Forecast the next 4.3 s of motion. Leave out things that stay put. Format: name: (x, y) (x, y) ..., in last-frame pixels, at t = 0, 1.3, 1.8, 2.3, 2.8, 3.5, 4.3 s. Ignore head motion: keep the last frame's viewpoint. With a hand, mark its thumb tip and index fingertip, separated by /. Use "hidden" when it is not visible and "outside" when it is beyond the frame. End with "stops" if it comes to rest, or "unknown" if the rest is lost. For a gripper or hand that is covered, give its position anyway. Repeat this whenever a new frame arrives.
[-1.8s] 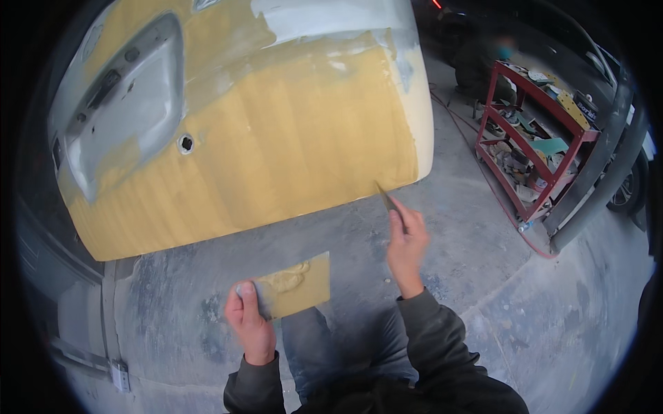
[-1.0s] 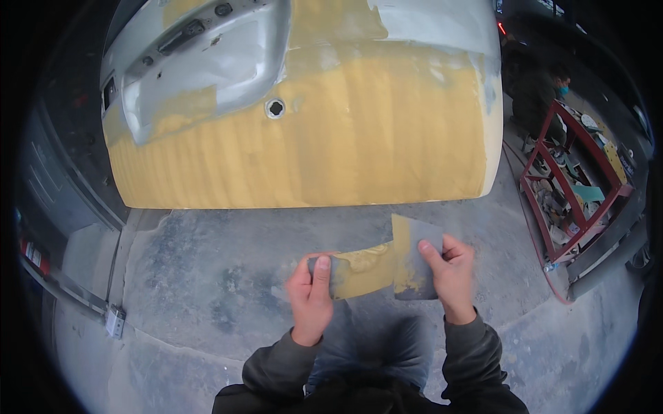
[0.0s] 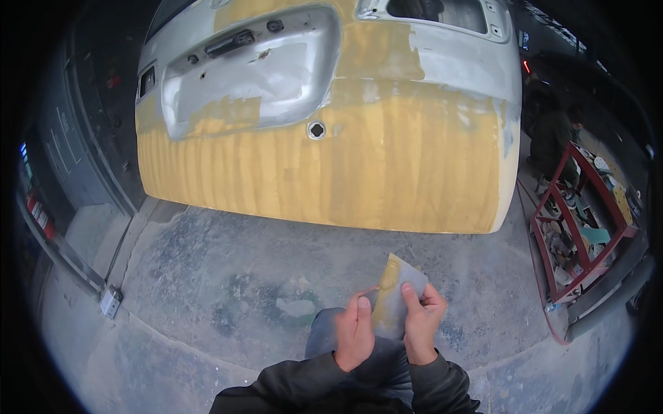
filler-covered metal palette blade: (368, 298) (359, 291) (445, 154) (505, 131) (517, 143) (431, 114) (439, 118)
gray metal filler spreader: (397, 297) (402, 286) (564, 243) (583, 189) (562, 179) (521, 142) (516, 138)
left hand: (363, 298)/(372, 288) (334, 250)/(340, 265) (392, 90)/(404, 120) (478, 83)/(478, 106) (499, 104)/(498, 123) (423, 64)/(403, 82) (425, 62)/(415, 87)
right hand: (405, 284)/(402, 282) (406, 296)/(395, 282) (568, 249)/(561, 232) (582, 204)/(584, 176) (552, 167)/(546, 145) (521, 153)/(522, 139) (517, 151)/(518, 136)

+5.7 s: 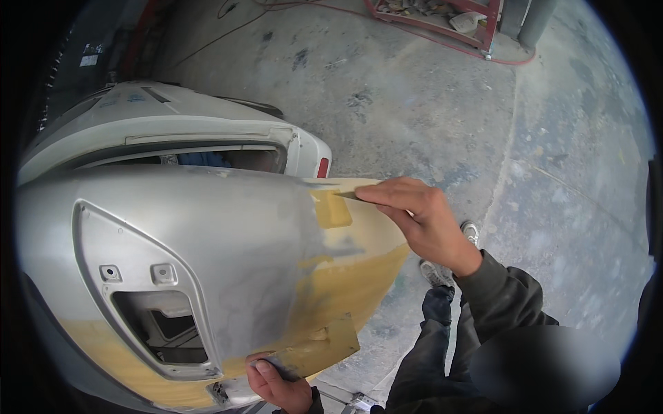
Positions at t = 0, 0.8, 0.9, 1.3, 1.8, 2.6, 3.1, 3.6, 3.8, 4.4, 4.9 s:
filler-covered metal palette blade: (314, 351) (322, 351) (322, 351) (328, 351) (379, 332) (435, 338) (428, 335) (398, 358) (391, 367) (389, 371) (374, 329)
gray metal filler spreader: (360, 196) (357, 185) (359, 190) (368, 179) (418, 233) (347, 179) (399, 247) (372, 213) (341, 226) (390, 243) (442, 205)
left hand: (245, 362)/(263, 354) (265, 360)/(279, 354) (270, 358)/(282, 353) (275, 355)/(290, 353) (313, 359)/(330, 347) (391, 367)/(408, 361) (380, 365)/(393, 358) (342, 384)/(359, 378) (339, 389)/(354, 384) (339, 390)/(353, 385) (330, 364)/(344, 349)
right hand: (380, 209)/(364, 196) (363, 211)/(336, 202) (364, 218)/(336, 210) (384, 206)/(361, 194) (442, 237)/(419, 235) (369, 213)/(349, 217) (422, 255)/(401, 252) (388, 240)/(362, 245) (358, 259)/(335, 266) (397, 266)/(373, 267) (452, 209)/(435, 195)

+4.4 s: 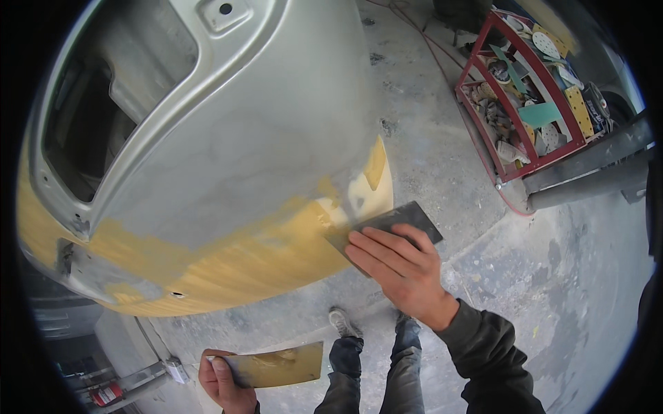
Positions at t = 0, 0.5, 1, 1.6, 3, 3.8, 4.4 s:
filler-covered metal palette blade: (273, 367) (308, 311) (267, 335) (238, 330) (218, 320) (201, 311) (239, 329)
gray metal filler spreader: (385, 236) (449, 237) (385, 160) (342, 228) (365, 224) (335, 244) (387, 158)
left hand: (205, 356)/(222, 360) (234, 322)/(258, 313) (195, 344)/(201, 321) (183, 334)/(183, 319) (162, 309)/(178, 311) (149, 291)/(150, 268) (183, 305)/(190, 286)
right hand: (372, 262)/(354, 245) (454, 246)/(449, 227) (390, 181)/(385, 161) (352, 268)/(349, 234) (344, 245)/(350, 213) (311, 259)/(312, 232) (396, 189)/(396, 167)

